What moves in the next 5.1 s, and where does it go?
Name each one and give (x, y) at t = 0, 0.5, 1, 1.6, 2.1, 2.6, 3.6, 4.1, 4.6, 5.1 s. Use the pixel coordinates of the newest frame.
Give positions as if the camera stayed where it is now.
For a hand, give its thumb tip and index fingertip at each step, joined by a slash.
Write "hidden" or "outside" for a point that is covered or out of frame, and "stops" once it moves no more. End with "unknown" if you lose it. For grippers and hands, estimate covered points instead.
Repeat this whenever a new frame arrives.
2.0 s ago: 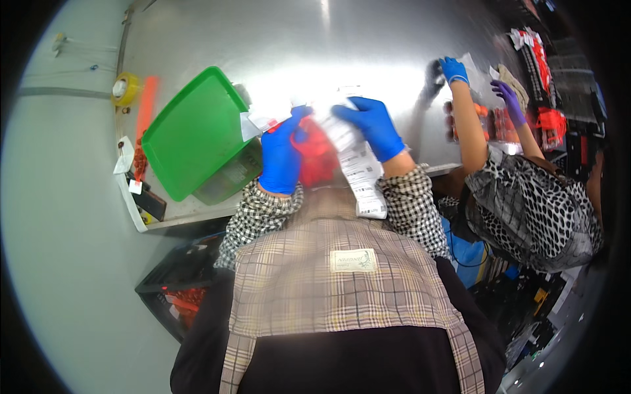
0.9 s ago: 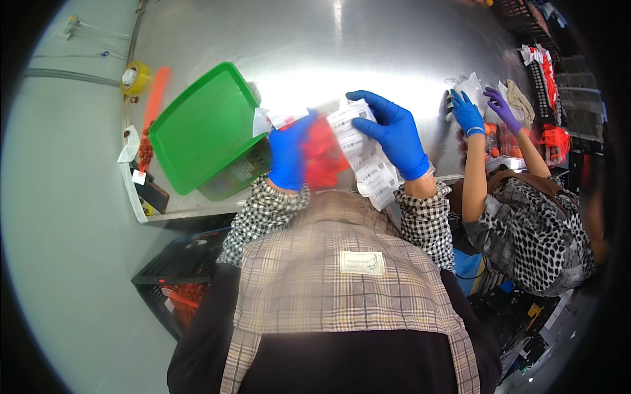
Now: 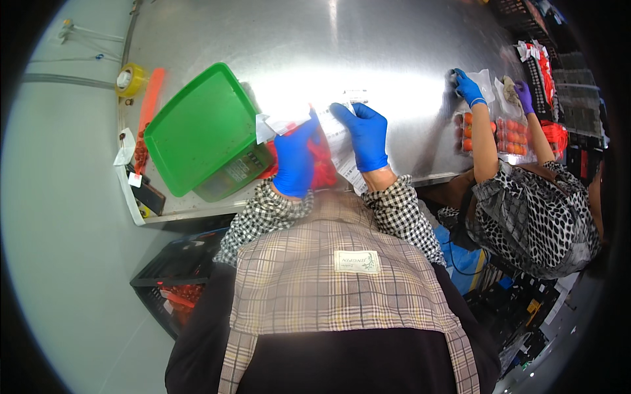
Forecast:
bunch of red mesh bags with white tags: (317, 154) (316, 161) (321, 155) (325, 157) (329, 150) (323, 160) (309, 136) (296, 148) (282, 146) (285, 146)
strip of white printed labels: (341, 150) (339, 153) (360, 153) (351, 144) (361, 141) (353, 146) (342, 137) (322, 139) (314, 137) (312, 140)
left hand: (312, 120)/(319, 121) (309, 124)/(313, 118) (307, 117)/(312, 110) (317, 105)/(334, 104) (329, 114)/(340, 103) (320, 121)/(329, 109) (302, 96)/(305, 93) (282, 109)/(289, 102) (274, 107)/(279, 102) (275, 111)/(283, 116)
right hand: (335, 108)/(340, 117) (332, 117)/(332, 115) (362, 125)/(355, 102) (355, 111)/(349, 111) (360, 101)/(353, 109) (344, 114)/(341, 106) (345, 107)/(341, 97) (312, 114)/(308, 100) (304, 99)/(298, 97) (303, 98)/(304, 104)

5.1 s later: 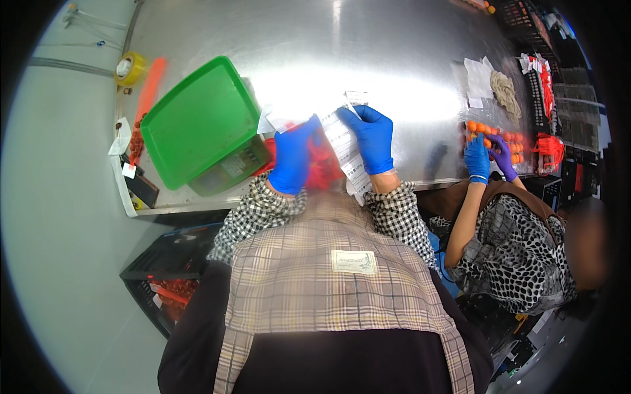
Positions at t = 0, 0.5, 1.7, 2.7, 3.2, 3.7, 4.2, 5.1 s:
bunch of red mesh bags with white tags: (319, 158) (318, 158) (319, 163) (321, 158) (316, 159) (325, 160) (335, 150) (342, 155)
strip of white printed labels: (346, 154) (345, 154) (354, 155) (356, 153) (352, 155) (353, 155) (364, 144) (369, 147)
left hand: (313, 122)/(320, 127) (310, 124)/(316, 113) (318, 134)/(324, 127) (322, 117)/(325, 119) (312, 114)/(313, 116) (313, 123)/(320, 116) (328, 111)/(328, 110) (342, 116)/(348, 119)
right hand: (341, 111)/(341, 116) (340, 112)/(342, 119) (349, 123)/(346, 114) (354, 120)/(362, 107) (343, 127)/(337, 113) (346, 122)/(341, 117) (358, 116)/(357, 111) (367, 114)/(366, 118)

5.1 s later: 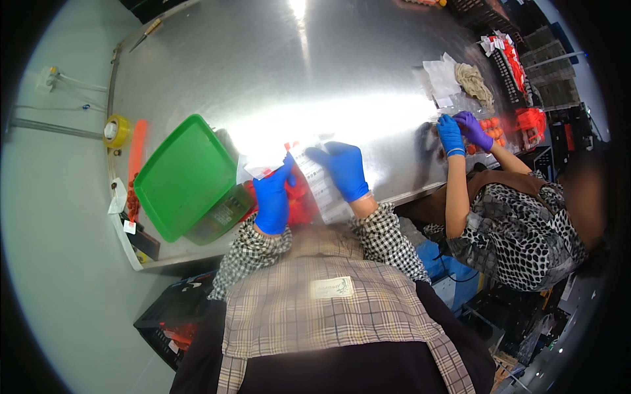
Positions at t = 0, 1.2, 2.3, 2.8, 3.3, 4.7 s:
bunch of red mesh bags with white tags: (295, 197) (301, 184) (296, 197) (297, 194) (297, 196) (302, 191)
strip of white printed labels: (319, 183) (344, 173) (320, 184) (331, 181) (320, 183) (324, 179)
left hand: (287, 159)/(293, 161) (283, 154)/(296, 143) (281, 160)/(286, 154) (288, 155)/(285, 163) (289, 157)/(294, 148) (293, 162)/(298, 146)
right hand: (310, 152)/(311, 156) (337, 142)/(336, 130) (314, 161)/(313, 154) (324, 156)/(322, 144) (312, 157)/(312, 146) (321, 144)/(321, 141)

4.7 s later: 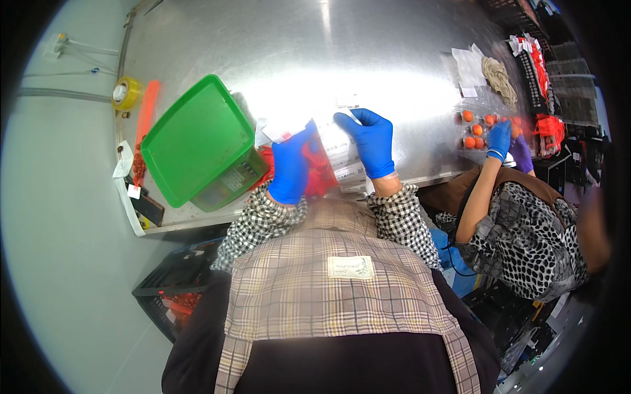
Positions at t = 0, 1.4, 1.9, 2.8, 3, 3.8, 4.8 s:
bunch of red mesh bags with white tags: (315, 165) (315, 158) (315, 179) (318, 168) (322, 165) (321, 171) (322, 162)
strip of white printed labels: (340, 156) (353, 149) (348, 159) (355, 148) (359, 159) (345, 150) (354, 154)
left hand: (309, 135)/(315, 118) (304, 116)/(314, 110) (310, 136)/(317, 126) (316, 116)/(334, 122) (316, 124)/(333, 122) (328, 142)/(334, 132) (326, 130)/(335, 129)
right hand: (340, 119)/(340, 116) (354, 123)/(357, 113) (349, 146)/(351, 133) (364, 121)/(360, 111) (368, 128)/(362, 121) (348, 128)/(347, 124) (358, 126)/(358, 123)

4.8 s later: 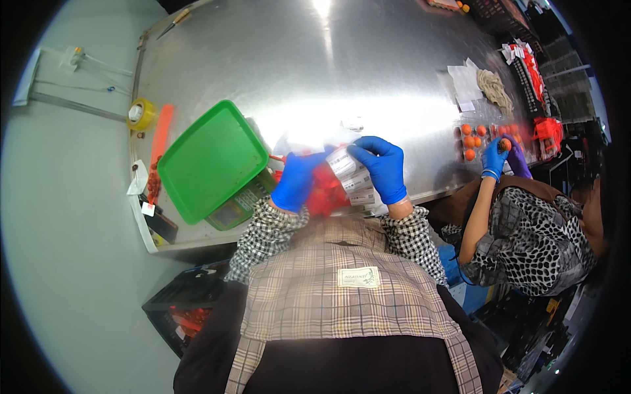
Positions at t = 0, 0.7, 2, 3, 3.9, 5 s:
left hand: (324, 154)/(333, 154) (303, 136)/(314, 138) (322, 152)/(326, 145) (307, 138)/(310, 132) (329, 156)/(333, 161) (326, 147)/(329, 143)
right hand: (353, 149)/(353, 147) (349, 155)/(349, 154) (351, 138)/(354, 140) (343, 158)/(347, 150) (351, 144)/(349, 140) (352, 153)/(350, 135)

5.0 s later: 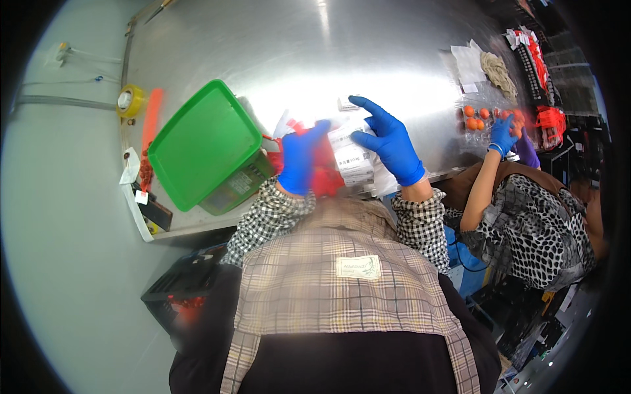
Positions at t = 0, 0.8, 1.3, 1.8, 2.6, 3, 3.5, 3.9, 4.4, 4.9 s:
strip of white printed labels: (352, 158) (349, 155) (345, 151) (337, 158) (341, 161) (344, 153) (363, 152) (331, 154) (334, 158) (344, 154)
left hand: (327, 126)/(331, 122) (324, 128)/(334, 131) (318, 132)/(326, 120) (313, 141)/(319, 127) (293, 129)/(295, 118) (310, 129)/(318, 122) (317, 145)/(320, 125) (315, 142)/(317, 125) (314, 135)/(322, 129) (313, 139)/(319, 122)
right hand: (356, 133)/(353, 114) (349, 121)/(353, 131) (343, 120)/(347, 129) (337, 125)/(340, 133) (345, 154)/(343, 144) (351, 134)/(348, 129) (371, 134)/(368, 119) (337, 138)/(338, 119) (332, 131)/(329, 127) (345, 127)/(343, 125)

